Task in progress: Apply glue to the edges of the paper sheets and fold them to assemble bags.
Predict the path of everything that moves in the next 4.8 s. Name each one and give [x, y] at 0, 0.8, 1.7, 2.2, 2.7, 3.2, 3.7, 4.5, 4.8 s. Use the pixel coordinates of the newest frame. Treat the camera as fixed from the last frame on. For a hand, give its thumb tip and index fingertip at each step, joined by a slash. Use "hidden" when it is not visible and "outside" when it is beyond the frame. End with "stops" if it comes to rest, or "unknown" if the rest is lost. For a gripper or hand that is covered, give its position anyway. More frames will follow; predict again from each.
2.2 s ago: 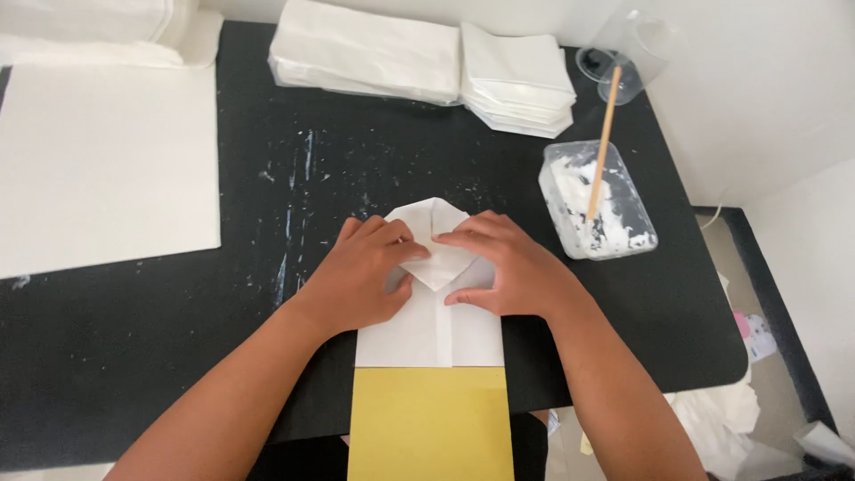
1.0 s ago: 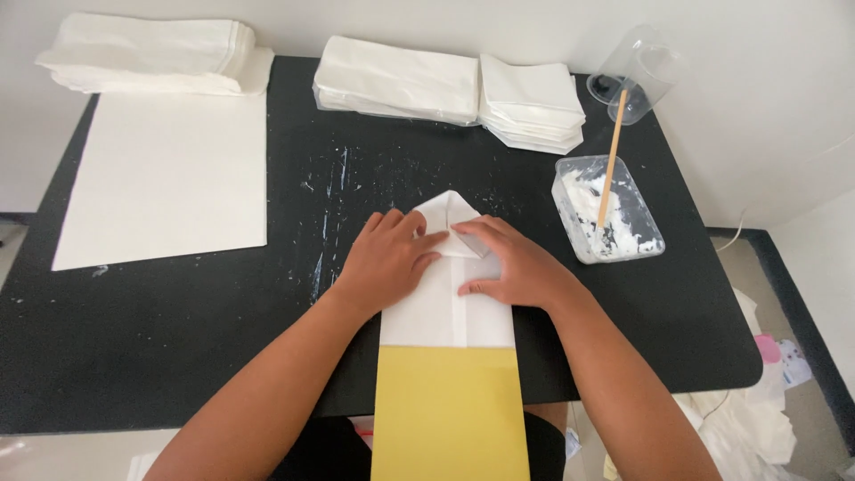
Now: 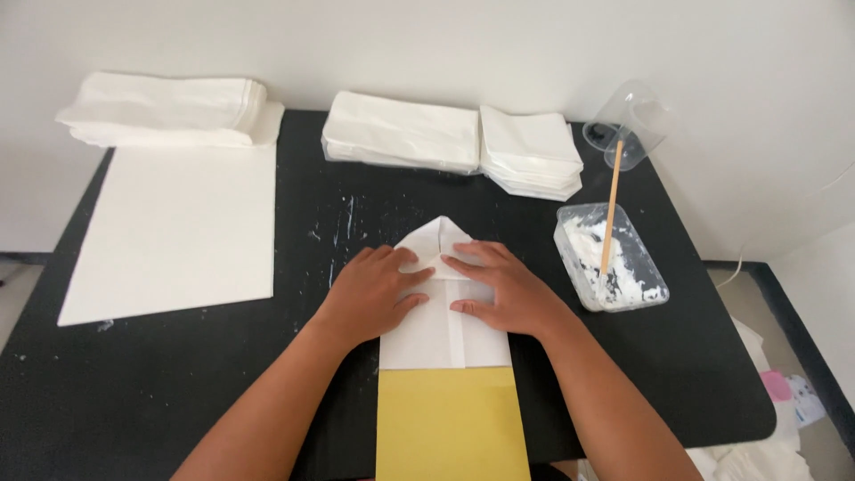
left hand: [424, 297]/[429, 275] [419, 288]/[415, 276] [409, 293]/[408, 283] [415, 293]/[411, 278] [421, 295]/[416, 274] [415, 299]/[415, 278] [418, 292]/[413, 273] [416, 293]/[410, 284] [418, 295]/[412, 285]
right hand: [449, 305]/[444, 261] [459, 290]/[444, 260] [450, 291]/[446, 260] [452, 289]/[451, 254] [441, 292]/[437, 262] [466, 280]/[459, 257] [450, 291]/[441, 271] [510, 241]/[513, 257] [621, 236]/[616, 218]

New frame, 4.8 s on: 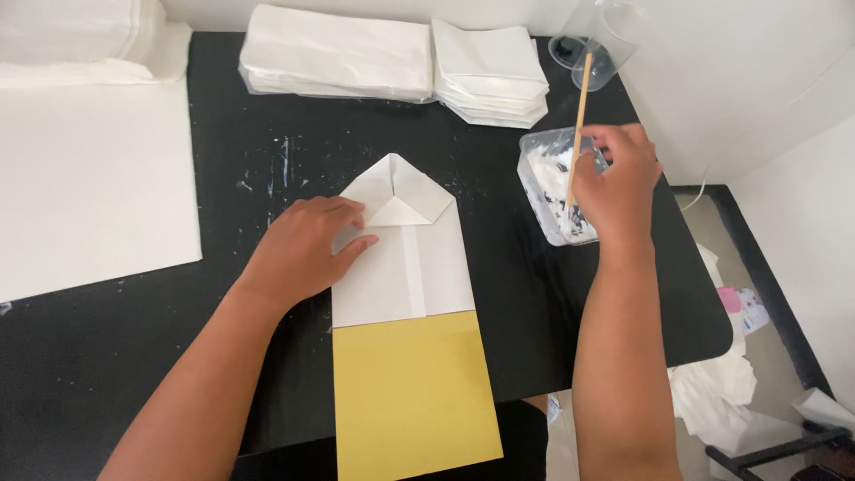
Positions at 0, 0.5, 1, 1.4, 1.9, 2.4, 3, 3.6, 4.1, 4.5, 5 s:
white paper bag with yellow card insert: [402, 299] [403, 299] [403, 300] [403, 299] [403, 301] [413, 339] stops
wooden glue brush: [578, 132] [579, 136] [691, 85] [671, 89] [669, 130] [604, 141] [531, 188] [483, 200] [502, 195] [499, 198] [489, 202]
left hand: [366, 241]/[359, 231] [367, 239]/[359, 227] [368, 239]/[364, 223] [367, 232]/[361, 193] [382, 231]/[365, 167] [420, 286]/[407, 227] [448, 283]/[423, 217] [446, 283]/[423, 223] stops
right hand: [586, 158]/[580, 138] [572, 173]/[578, 178] [618, 139]/[631, 118] [601, 143]/[605, 128] [640, 134]/[642, 131] [584, 134]/[590, 128] [442, 189]/[456, 180] [405, 207]/[410, 197] [420, 196]/[422, 185] [421, 195]/[422, 186] [411, 203]/[413, 192]

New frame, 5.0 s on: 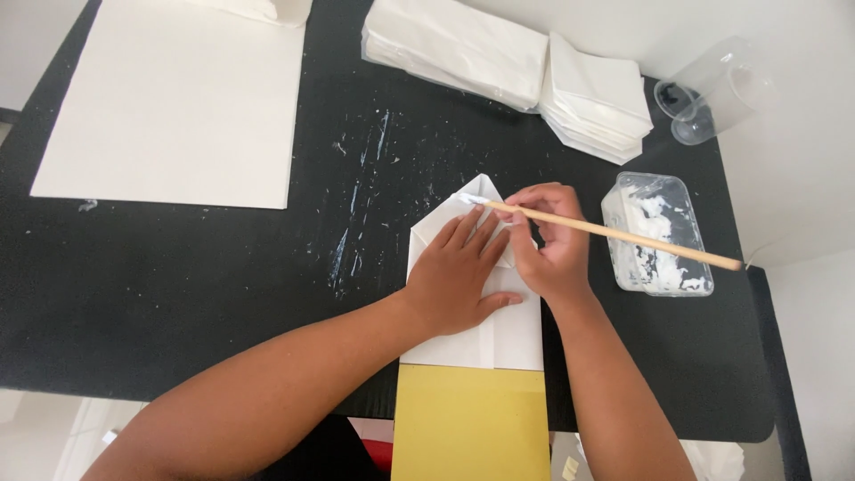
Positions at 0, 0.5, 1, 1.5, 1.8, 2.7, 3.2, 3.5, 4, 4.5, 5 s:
wooden glue brush: [598, 231] [620, 226] [621, 238] [608, 240] [607, 238] [618, 244] [623, 244] [614, 243] [630, 233] [660, 237] [655, 241]
left hand: [524, 300]/[506, 235] [524, 298]/[506, 228] [524, 299]/[504, 230] [523, 296]/[499, 226] [524, 297]/[499, 227] [519, 293]/[495, 225] [519, 292]/[495, 224] [519, 293]/[495, 225] [518, 292]/[496, 224] [515, 291]/[496, 225] [506, 284]/[495, 226]
right hand: [516, 211]/[525, 201] [539, 196]/[546, 190] [528, 205]/[548, 202] [530, 202]/[539, 196] [531, 204]/[543, 197] [537, 206]/[547, 198] [541, 209]/[548, 201] [539, 208]/[546, 201] [545, 209]/[553, 198] [564, 213]/[570, 202] [560, 212]/[568, 198]

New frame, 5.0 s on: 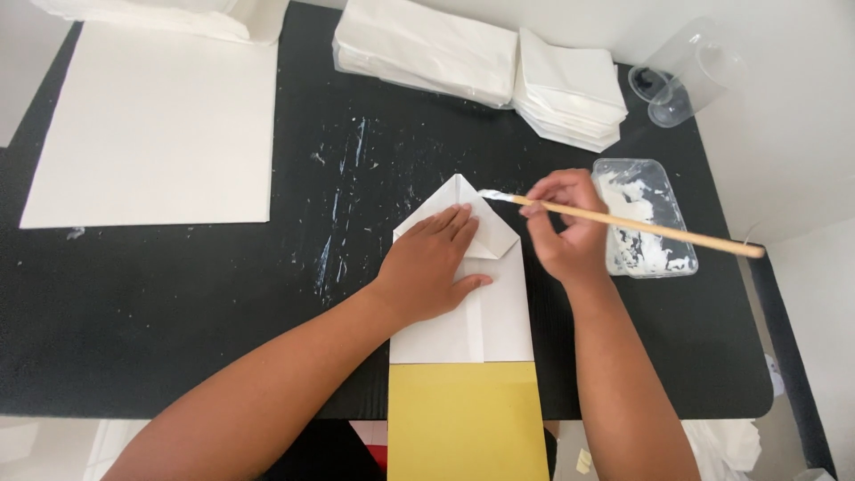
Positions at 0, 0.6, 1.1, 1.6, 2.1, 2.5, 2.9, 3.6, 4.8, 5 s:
wooden glue brush: [621, 223] [624, 219] [618, 219] [776, 187] [706, 154] [671, 145] [666, 159] stops
left hand: [487, 278]/[474, 222] [488, 278]/[473, 222] [487, 278]/[473, 222] [485, 269]/[482, 223] [479, 258]/[474, 227] [468, 249]/[471, 221] [449, 235]/[435, 176] [449, 243]/[453, 200] [441, 257]/[435, 223] [448, 261]/[446, 236]
right hand: [532, 203]/[538, 189] [537, 208]/[536, 191] [536, 207]/[535, 193] [736, 172]/[784, 151] [653, 185]/[703, 163] [639, 181]/[679, 164] [532, 202]/[546, 159] [465, 248]/[481, 180] [483, 237]/[477, 228] [476, 248]/[468, 235]

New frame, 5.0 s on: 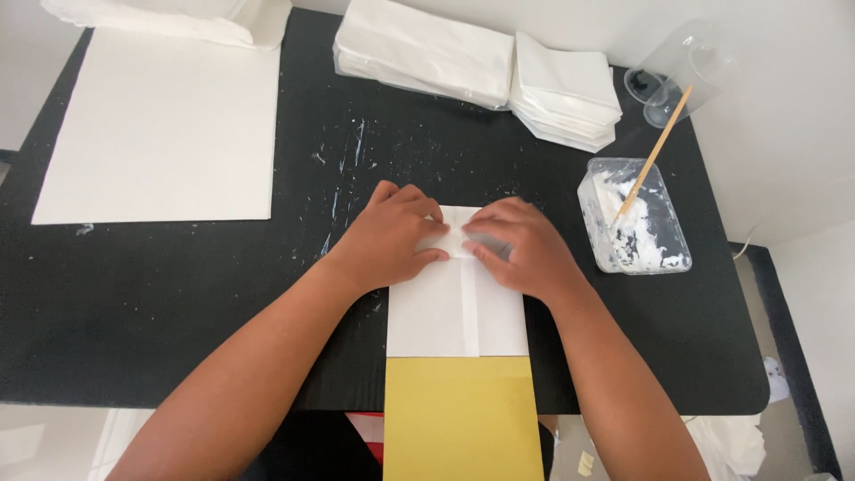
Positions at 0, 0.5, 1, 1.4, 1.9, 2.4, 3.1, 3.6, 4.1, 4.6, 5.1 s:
left hand: [444, 257]/[443, 232] [444, 257]/[444, 234] [441, 255]/[440, 227] [441, 256]/[442, 237] [438, 256]/[426, 216] [442, 257]/[441, 228] [444, 255]/[440, 215] [444, 257]/[443, 229] [447, 259]/[446, 232] [442, 253]/[442, 223] [442, 256]/[445, 235]
right hand: [472, 244]/[463, 231] [465, 251]/[460, 236] [465, 258]/[459, 240] [471, 251]/[464, 240] [482, 234]/[478, 217] [482, 241]/[477, 224] [499, 230]/[493, 207] [498, 230]/[491, 212] [489, 237]/[482, 211] [474, 251]/[465, 231] [475, 251]/[467, 237]

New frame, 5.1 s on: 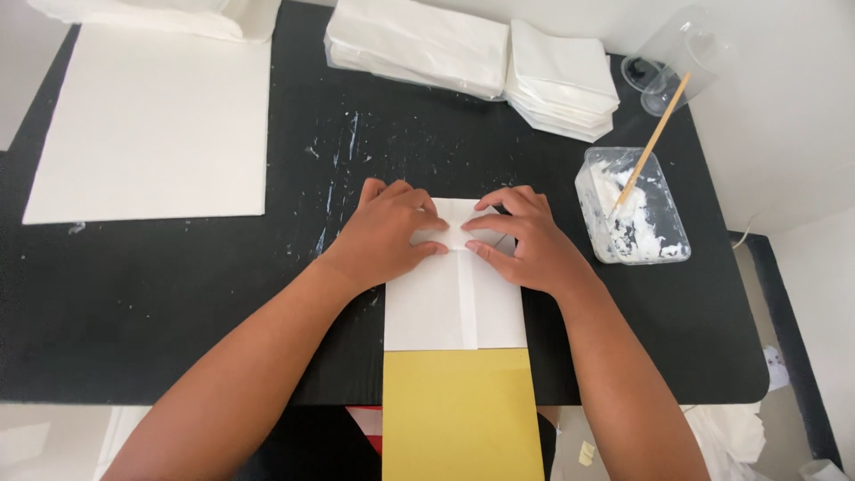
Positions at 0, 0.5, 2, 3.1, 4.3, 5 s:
left hand: [439, 250]/[441, 228] [436, 249]/[437, 220] [438, 237]/[425, 209] [434, 236]/[427, 209] [428, 203]/[444, 178] [435, 226]/[430, 189]
right hand: [472, 244]/[464, 231] [466, 249]/[458, 237] [477, 233]/[472, 218] [478, 235]/[471, 220] [477, 252]/[474, 198] [482, 222]/[486, 194]

